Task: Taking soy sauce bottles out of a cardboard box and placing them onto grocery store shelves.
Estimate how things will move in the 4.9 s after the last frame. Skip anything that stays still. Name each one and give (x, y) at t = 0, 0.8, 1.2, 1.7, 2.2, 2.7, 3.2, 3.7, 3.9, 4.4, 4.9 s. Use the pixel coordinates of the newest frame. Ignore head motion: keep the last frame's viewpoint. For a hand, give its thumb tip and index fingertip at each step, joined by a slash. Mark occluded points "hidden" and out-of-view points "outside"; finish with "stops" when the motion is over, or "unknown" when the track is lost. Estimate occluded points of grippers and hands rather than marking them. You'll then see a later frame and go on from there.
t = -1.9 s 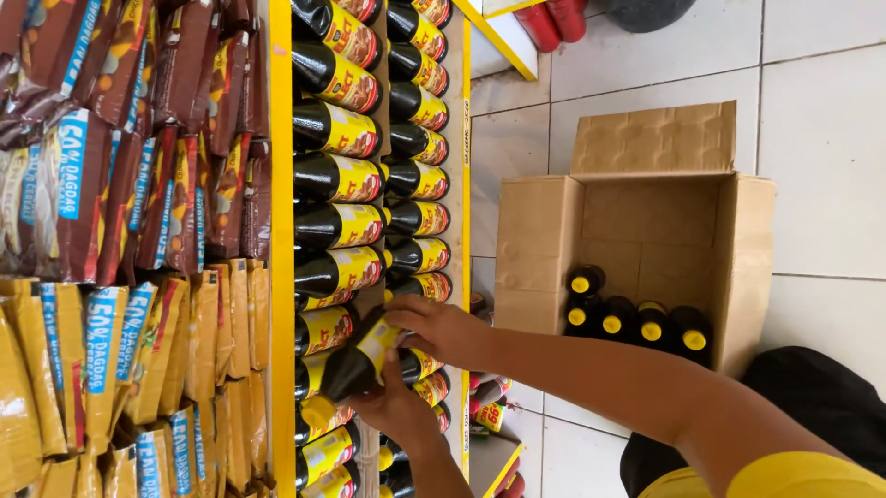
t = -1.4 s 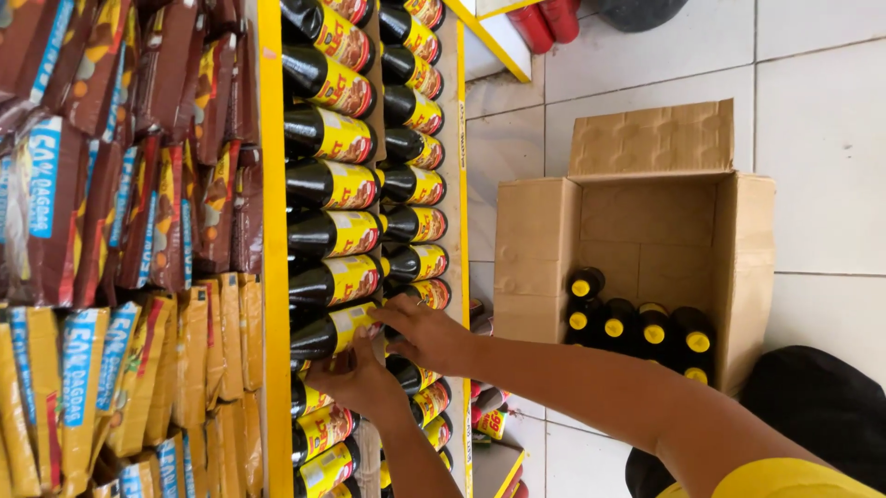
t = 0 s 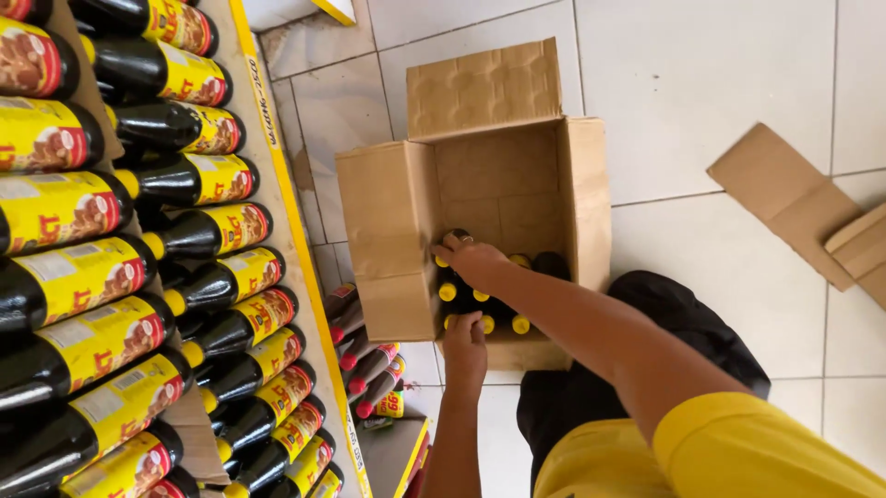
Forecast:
yellow-capped soy sauce bottle: (453, 249) (416, 373) (428, 373) (367, 406) outside outside outside stops
yellow-capped soy sauce bottle: (551, 267) (551, 267) (551, 267) (551, 267) (551, 267) (551, 267) (551, 267) (551, 267) (548, 277) (529, 294) (497, 320)
left hand: (481, 323)/(479, 314) (434, 383)/(411, 314) (437, 405)/(417, 326) (408, 411)/(363, 364) (234, 491)/outside (198, 484)/outside (196, 468)/outside (347, 388)/(337, 386) (475, 359)/(472, 349) (519, 332)/(493, 295) (503, 349)/(464, 305)
right hand: (460, 270)/(438, 252) (400, 355)/(356, 339) (355, 294)/(323, 277) (348, 386)/(329, 336) (235, 490)/(182, 473) (229, 494)/(176, 479) (309, 464)/(260, 447) (532, 330)/(519, 314) (561, 303)/(547, 284) (529, 305)/(502, 285) (454, 315)/(453, 277)

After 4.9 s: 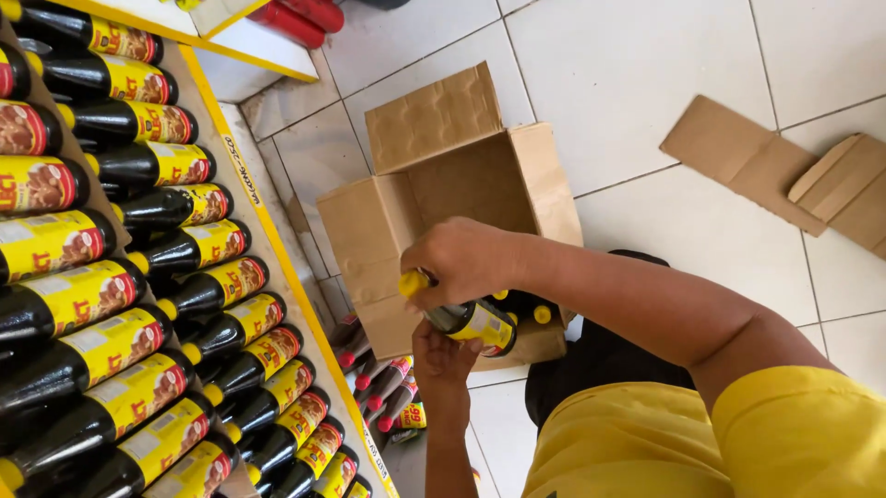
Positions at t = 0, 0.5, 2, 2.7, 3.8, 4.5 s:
yellow-capped soy sauce bottle: (468, 317) (417, 384) outside outside outside outside
yellow-capped soy sauce bottle: (540, 310) (540, 310) (540, 310) (540, 310) (540, 310) (559, 310)
left hand: (479, 343)/(441, 309) (430, 406)/(410, 370) outside outside (504, 356)/(455, 369) (533, 326)/(476, 340)
right hand: (416, 315)/(416, 283) (380, 355)/(384, 324) outside outside (544, 304)/(540, 300) (571, 304)/(550, 314)

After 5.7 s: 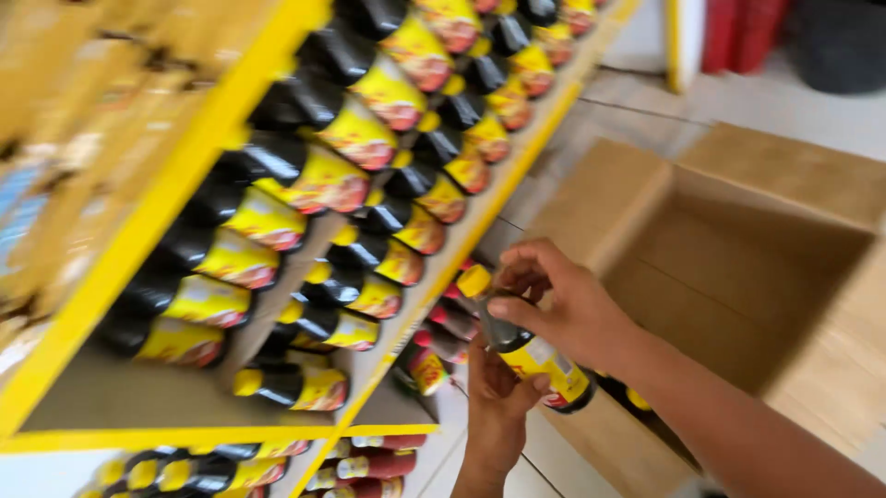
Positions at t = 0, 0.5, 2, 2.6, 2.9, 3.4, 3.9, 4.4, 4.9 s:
yellow-capped soy sauce bottle: (533, 349) (265, 225) (262, 188) (270, 188) stops
yellow-capped soy sauce bottle: (658, 359) (658, 359) (658, 359) (658, 359) (645, 335) (658, 340) (645, 326) (522, 295) (344, 301)
left hand: (543, 376)/(503, 317) (312, 240)/(250, 231) (307, 216)/(249, 202) (530, 342)/(523, 328) (638, 356)/(637, 351) (658, 361)/(651, 335) (676, 361)/(647, 305) (536, 322)/(518, 281) (385, 324)/(367, 302)
right hand: (493, 306)/(505, 276) (365, 232)/(359, 205) (386, 248)/(376, 199) (534, 329)/(535, 314) (646, 335)/(646, 329) (668, 358)/(660, 335) (642, 278)/(640, 242) (578, 339)/(556, 301) (395, 338)/(402, 289)

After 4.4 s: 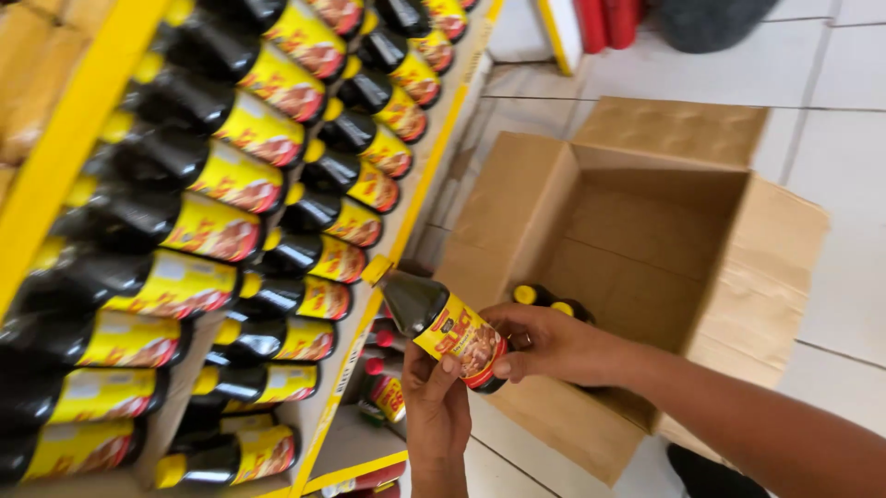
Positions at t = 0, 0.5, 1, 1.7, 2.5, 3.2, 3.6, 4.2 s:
yellow-capped soy sauce bottle: (443, 326) (243, 394) (84, 378) (107, 367) (97, 359) stops
yellow-capped soy sauce bottle: (568, 313) (568, 313) (568, 313) (568, 313) (568, 313) (547, 308) (560, 319) (467, 329)
left hand: (451, 357)/(430, 317) (297, 405)/(277, 385) (157, 373)/(112, 372) (174, 369)/(142, 376) (313, 371)/(287, 371) (542, 343)/(539, 325) (549, 343)/(528, 306) (461, 356)/(442, 314)
right hand: (493, 363)/(472, 327) (318, 414)/(313, 360) (257, 423)/(246, 398) (384, 459)/(381, 446) (435, 414)/(432, 401) (548, 329)/(537, 295) (545, 322)/(521, 295) (501, 307)/(475, 283)

